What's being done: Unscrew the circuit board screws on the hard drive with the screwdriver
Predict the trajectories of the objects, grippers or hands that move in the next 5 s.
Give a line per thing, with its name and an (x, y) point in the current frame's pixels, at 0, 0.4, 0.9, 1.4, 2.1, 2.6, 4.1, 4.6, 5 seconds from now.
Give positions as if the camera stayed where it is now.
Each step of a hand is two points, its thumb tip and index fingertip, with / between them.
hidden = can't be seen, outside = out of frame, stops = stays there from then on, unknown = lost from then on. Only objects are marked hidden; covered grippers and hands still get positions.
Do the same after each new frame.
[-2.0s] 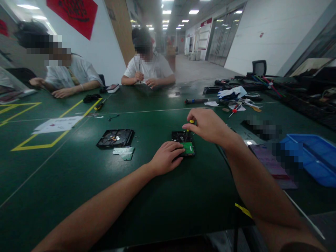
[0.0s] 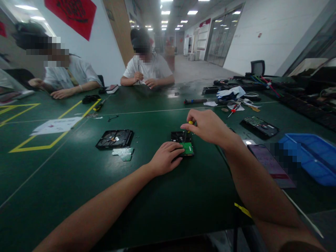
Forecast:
yellow and black screwdriver: (189, 127) (187, 126) (187, 125) (186, 126) (187, 127) (186, 126) (200, 104) (259, 136) (271, 151)
right hand: (182, 125)/(188, 123) (184, 124)/(184, 125) (189, 125)/(184, 124) (189, 125)/(181, 125) (185, 126)/(181, 124) (188, 125)/(182, 125) (195, 105)/(190, 96) (253, 137)/(249, 134) (265, 148)/(260, 145)

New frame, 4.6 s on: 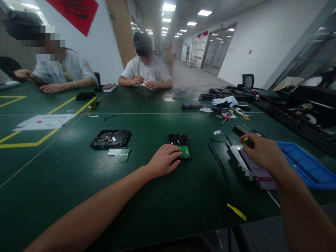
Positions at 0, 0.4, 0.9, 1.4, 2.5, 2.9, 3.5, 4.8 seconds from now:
yellow and black screwdriver: (249, 143) (259, 156) (198, 134) (196, 135) (200, 145) stops
left hand: (179, 161)/(184, 154) (179, 161)/(184, 153) (179, 161)/(183, 153) (179, 161)/(183, 151) (172, 147)/(168, 155) (176, 154)/(176, 143) (183, 164)/(182, 138) unknown
right hand: (243, 143)/(240, 140) (254, 154)/(250, 151) (197, 137)/(195, 136) (192, 138)/(191, 137) (190, 145)/(191, 144) stops

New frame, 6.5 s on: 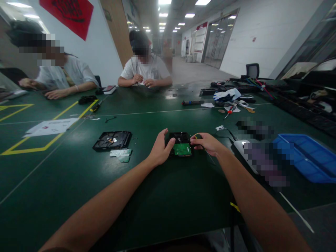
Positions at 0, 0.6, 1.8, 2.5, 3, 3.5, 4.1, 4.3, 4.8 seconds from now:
left hand: (173, 138)/(168, 129) (173, 130)/(172, 126) (184, 163)/(187, 151) stops
right hand: (190, 142)/(191, 139) (189, 143)/(189, 140) (187, 143)/(189, 142) stops

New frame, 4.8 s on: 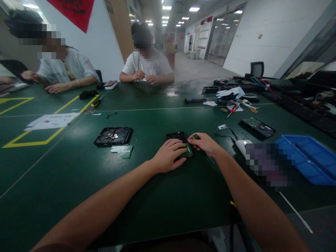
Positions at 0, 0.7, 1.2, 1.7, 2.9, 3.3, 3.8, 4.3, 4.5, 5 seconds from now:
yellow and black screwdriver: (198, 139) (197, 140) (197, 140) (197, 140) (207, 126) (203, 127) (204, 126) (205, 126) (205, 127) (202, 128)
right hand: (187, 142)/(188, 141) (188, 143)/(188, 141) (187, 142)/(188, 141) (188, 143)/(188, 141) (202, 125)/(208, 116) (200, 128)/(204, 116) (201, 129)/(205, 114) (201, 127)/(208, 114) (199, 128)/(208, 115) (196, 130)/(203, 117)

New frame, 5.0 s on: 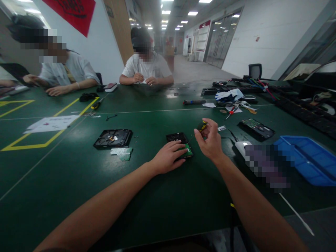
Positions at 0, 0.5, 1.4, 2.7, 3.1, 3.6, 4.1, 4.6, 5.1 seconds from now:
right hand: (195, 131)/(203, 119) (195, 131)/(201, 120) (193, 133)/(197, 120) (193, 132)/(195, 120) stops

